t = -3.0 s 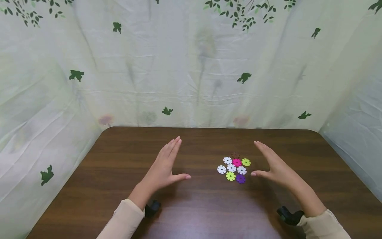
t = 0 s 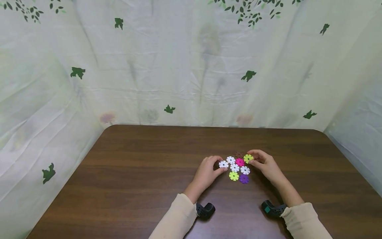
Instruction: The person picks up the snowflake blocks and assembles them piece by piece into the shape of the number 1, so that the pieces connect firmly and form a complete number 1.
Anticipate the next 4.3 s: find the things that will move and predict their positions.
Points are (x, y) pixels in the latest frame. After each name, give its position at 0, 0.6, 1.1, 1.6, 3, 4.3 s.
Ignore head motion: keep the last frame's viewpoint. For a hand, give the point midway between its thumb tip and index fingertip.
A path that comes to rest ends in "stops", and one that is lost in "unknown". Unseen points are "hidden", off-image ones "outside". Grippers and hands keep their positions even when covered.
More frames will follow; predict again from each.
white snowflake block: (224, 165) (218, 152) (217, 148) (219, 150) (214, 156) (211, 152)
yellow-green snowflake block: (248, 159) (239, 148) (229, 147) (228, 148) (223, 153) (219, 150)
left hand: (219, 164) (214, 153) (213, 150) (215, 151) (219, 153) (215, 151)
right hand: (242, 157) (235, 149) (226, 147) (224, 149) (219, 151) (240, 164)

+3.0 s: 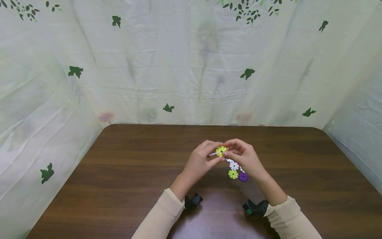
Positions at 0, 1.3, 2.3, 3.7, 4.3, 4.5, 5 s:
white snowflake block: (242, 169) (242, 169) (244, 166) (227, 145) (225, 148) (225, 148) (222, 151)
right hand: (218, 150) (240, 163) (240, 163) (224, 146) (222, 150) (222, 150) (219, 151)

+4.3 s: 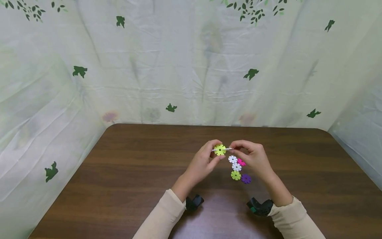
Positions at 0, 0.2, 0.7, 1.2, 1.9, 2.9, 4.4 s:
white snowflake block: (213, 150) (213, 150) (210, 155) (210, 157) stops
yellow-green snowflake block: (220, 150) (220, 150) (218, 153) (215, 155) stops
purple snowflake block: (246, 179) (246, 179) (246, 179) (246, 179) (246, 179) (245, 178) (238, 152)
right hand: (225, 151) (225, 151) (222, 151) (220, 151) (234, 155) (237, 177) (234, 153)

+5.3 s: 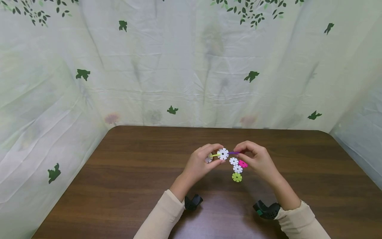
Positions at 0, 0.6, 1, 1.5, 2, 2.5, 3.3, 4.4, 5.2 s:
purple snowflake block: (233, 153) (232, 156) (232, 153) (229, 156) (227, 158) (225, 156) stops
yellow-green snowflake block: (237, 177) (237, 177) (237, 177) (237, 177) (237, 177) (237, 177) (237, 177) (238, 181) (240, 166)
right hand: (230, 155) (228, 156) (227, 156) (225, 155) (223, 157) (230, 153) (233, 173) (230, 180) (234, 165)

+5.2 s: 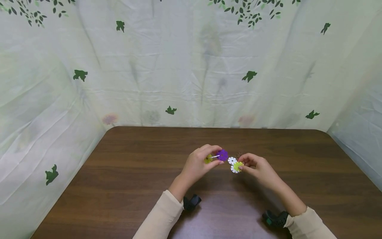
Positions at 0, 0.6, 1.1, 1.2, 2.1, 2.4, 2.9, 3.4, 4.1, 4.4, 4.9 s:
purple snowflake block: (223, 155) (222, 154) (221, 154) (221, 154) (222, 158) (222, 156) (222, 156) (218, 159) (215, 160) (212, 159) (210, 157)
yellow-green snowflake block: (238, 166) (232, 154) (230, 153) (230, 153) (229, 157) (229, 155) (229, 154) (225, 157) (223, 158) (221, 156) (219, 154)
right hand: (233, 165) (229, 155) (227, 155) (227, 155) (226, 158) (225, 156) (227, 156) (223, 156) (220, 157) (222, 155) (234, 151)

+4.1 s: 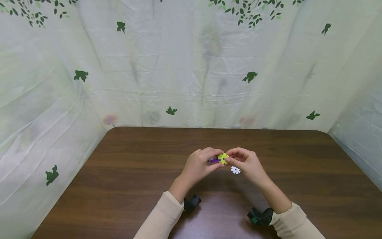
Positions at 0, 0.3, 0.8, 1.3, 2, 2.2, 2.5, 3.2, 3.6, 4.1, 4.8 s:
pink snowflake block: (241, 165) (241, 165) (241, 165) (241, 165) (242, 165) (242, 165) (244, 164) (242, 154) (237, 153) (232, 155) (232, 157)
right hand: (221, 157) (223, 156) (235, 152) (237, 158) (236, 164) (236, 165) (237, 163) (237, 153) (232, 155) (228, 157) (226, 160)

